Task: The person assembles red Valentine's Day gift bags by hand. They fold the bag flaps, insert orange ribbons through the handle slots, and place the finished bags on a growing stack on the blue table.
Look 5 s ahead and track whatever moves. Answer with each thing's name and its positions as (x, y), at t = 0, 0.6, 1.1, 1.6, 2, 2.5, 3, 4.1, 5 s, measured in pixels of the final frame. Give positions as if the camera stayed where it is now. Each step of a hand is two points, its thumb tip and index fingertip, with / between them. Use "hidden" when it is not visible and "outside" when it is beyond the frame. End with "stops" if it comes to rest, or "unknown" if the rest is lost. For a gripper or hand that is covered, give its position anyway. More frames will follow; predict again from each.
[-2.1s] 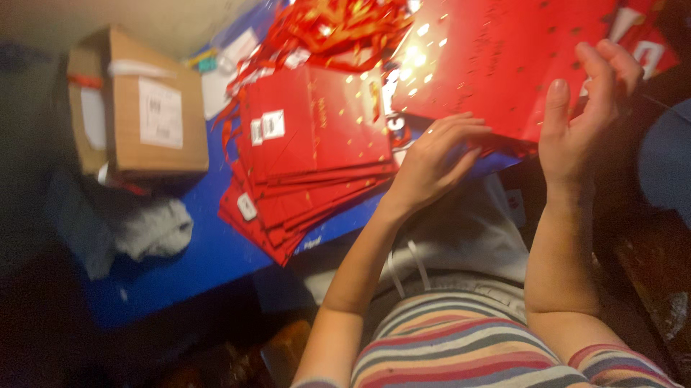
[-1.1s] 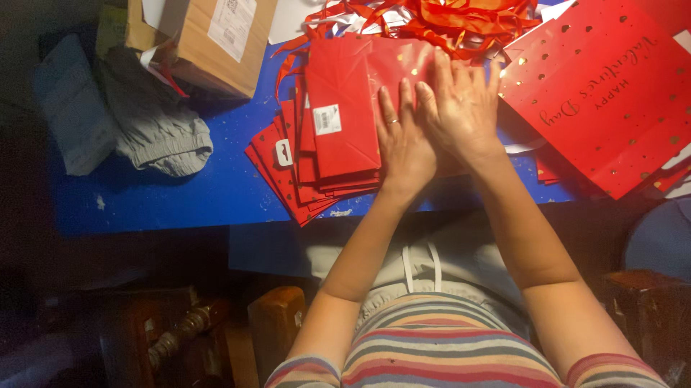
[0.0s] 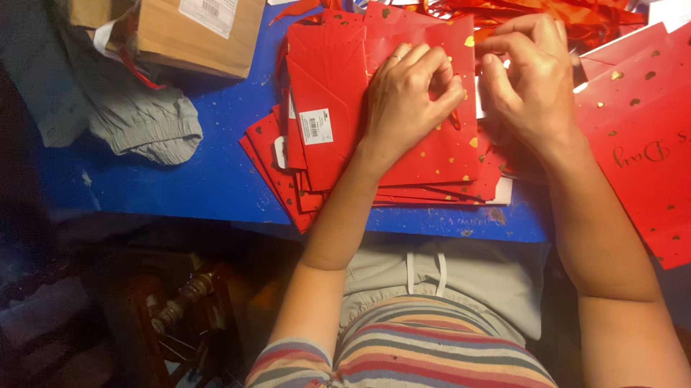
small red gift bag with gold hearts: (385, 105) (401, 110) (401, 106) (411, 105) (414, 91) stops
orange-red ribbon handle: (453, 116) (474, 98) (464, 105) (457, 110) (468, 89) (459, 87) (465, 89) (467, 78) (459, 92)
left hand: (456, 80)/(437, 82) (475, 72)/(460, 74) (481, 50)/(478, 60) (481, 77)/(479, 49) (480, 74)/(487, 48) (475, 69)/(475, 46) (475, 60)/(470, 54) (474, 72)/(489, 38) (457, 61)/(451, 52)
right hand: (497, 61)/(489, 50) (523, 79)/(496, 53) (479, 71)/(487, 67) (520, 51)/(519, 53) (534, 45)/(532, 51) (496, 67)/(496, 40) (481, 71)/(492, 48) (495, 66)/(491, 43) (496, 66)/(495, 51)

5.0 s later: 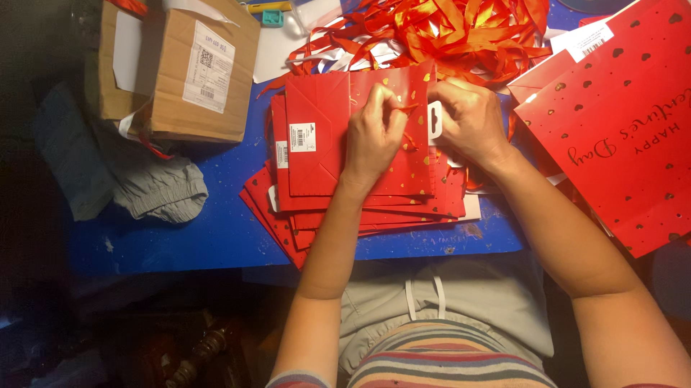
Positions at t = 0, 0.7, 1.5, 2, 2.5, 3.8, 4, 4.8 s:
small red gift bag with gold hearts: (361, 133) (360, 133) (359, 133) (361, 133) (360, 133) (359, 136) (351, 143) (356, 141)
orange-red ribbon handle: (407, 129) (408, 121) (408, 127) (407, 130) (405, 127) (403, 132) (404, 144) (409, 141)
left hand: (400, 106)/(394, 100) (419, 111)/(412, 98) (405, 116)/(399, 113) (414, 106)/(407, 105) (410, 112)/(409, 95) (415, 113)/(409, 110) (407, 114)/(399, 113) (413, 122)/(414, 107)
right hand: (432, 106)/(428, 95) (433, 105)/(427, 96) (426, 114)/(430, 93) (425, 117)/(429, 97) (439, 111)/(427, 99) (426, 118)/(428, 103) (425, 118)/(420, 104) (448, 108)/(435, 108)

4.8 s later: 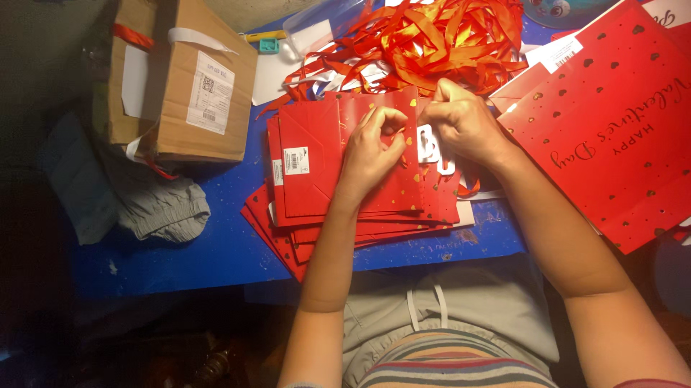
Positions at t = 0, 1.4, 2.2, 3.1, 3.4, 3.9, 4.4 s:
orange-red ribbon handle: (399, 152) (394, 155) (394, 157) (394, 158) (392, 162) (390, 169) (388, 172)
left hand: (402, 134)/(401, 120) (400, 124)/(393, 116) (401, 123)/(392, 123) (395, 117)/(393, 115) (390, 117)/(386, 116) (394, 126)/(392, 126) (397, 123)/(390, 123)
right hand: (434, 119)/(422, 120) (421, 124)/(414, 114) (423, 122)/(414, 114) (424, 115)/(414, 107) (424, 119)/(413, 110) (422, 126)/(412, 116) (422, 126)/(413, 117)

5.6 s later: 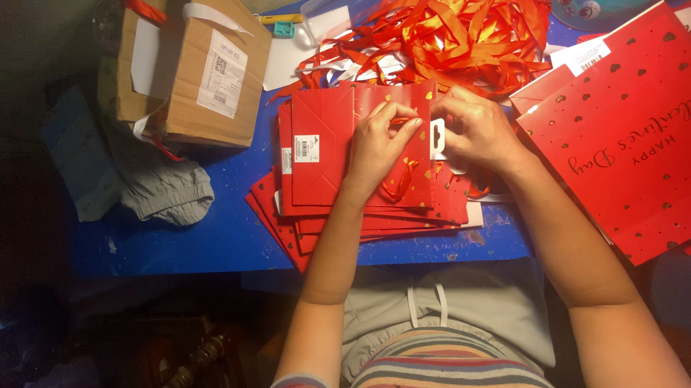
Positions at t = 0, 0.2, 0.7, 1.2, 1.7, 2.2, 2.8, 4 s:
small red gift bag with gold hearts: (362, 145) (362, 146) (361, 146) (362, 145) (363, 144) (361, 140) (361, 125) (363, 134)
orange-red ribbon handle: (399, 188) (399, 189) (400, 191) (403, 190) (404, 191) (353, 117) stops
left hand: (421, 119)/(414, 113) (410, 114)/(405, 117) (418, 116)/(411, 116) (421, 121)/(415, 111) (406, 108)/(403, 106) (426, 168)/(411, 143) (424, 123)/(407, 123) (421, 145)/(413, 144)
right hand: (432, 131)/(436, 115) (434, 128)/(438, 115) (433, 126)/(438, 114) (427, 128)/(436, 114) (427, 126)/(431, 111) (434, 116)/(431, 96) (436, 121)/(434, 102) (432, 136)/(434, 127)

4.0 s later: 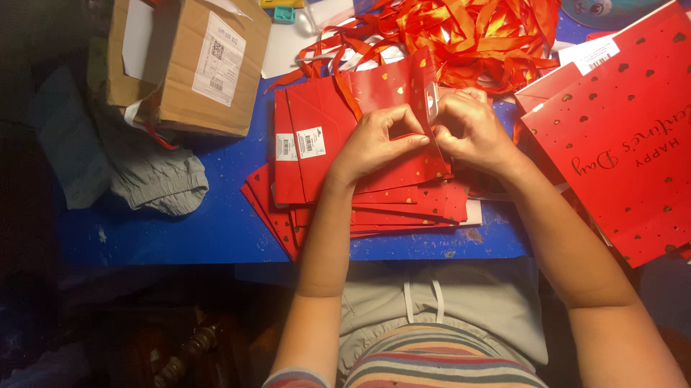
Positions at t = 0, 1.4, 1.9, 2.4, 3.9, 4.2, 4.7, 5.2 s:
orange-red ribbon handle: (354, 109) (350, 114) (348, 115) (361, 110) (396, 118) (395, 138) (396, 125) (398, 124)
left hand: (425, 140)/(417, 139) (426, 140)/(417, 138) (425, 137)/(416, 136) (425, 134)/(407, 137) (381, 95)/(384, 107) (401, 100)/(399, 108) (425, 145)/(417, 133) (425, 146)/(417, 134)
right hand: (436, 132)/(438, 122) (441, 138)/(435, 127) (437, 141)/(433, 125) (440, 130)/(447, 121) (433, 141)/(426, 131) (427, 146)/(422, 134) (441, 126)/(432, 118) (432, 135)/(428, 115)

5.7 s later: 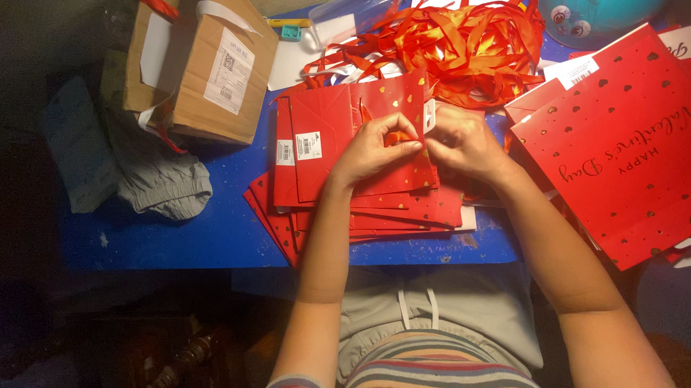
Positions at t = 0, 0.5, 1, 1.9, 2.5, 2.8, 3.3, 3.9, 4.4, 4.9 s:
small red gift bag with gold hearts: (363, 136) (363, 137) (364, 135) (366, 126) stops
orange-red ribbon handle: (394, 136) (390, 140) (367, 113) hidden hidden hidden hidden hidden hidden hidden
right hand: (429, 141)/(428, 127) (427, 145)/(421, 127) (429, 145)/(419, 120) (436, 122)/(443, 119) (432, 138)/(430, 124) (442, 119)/(439, 116) (430, 139)/(428, 126) (434, 131)/(434, 120) stops

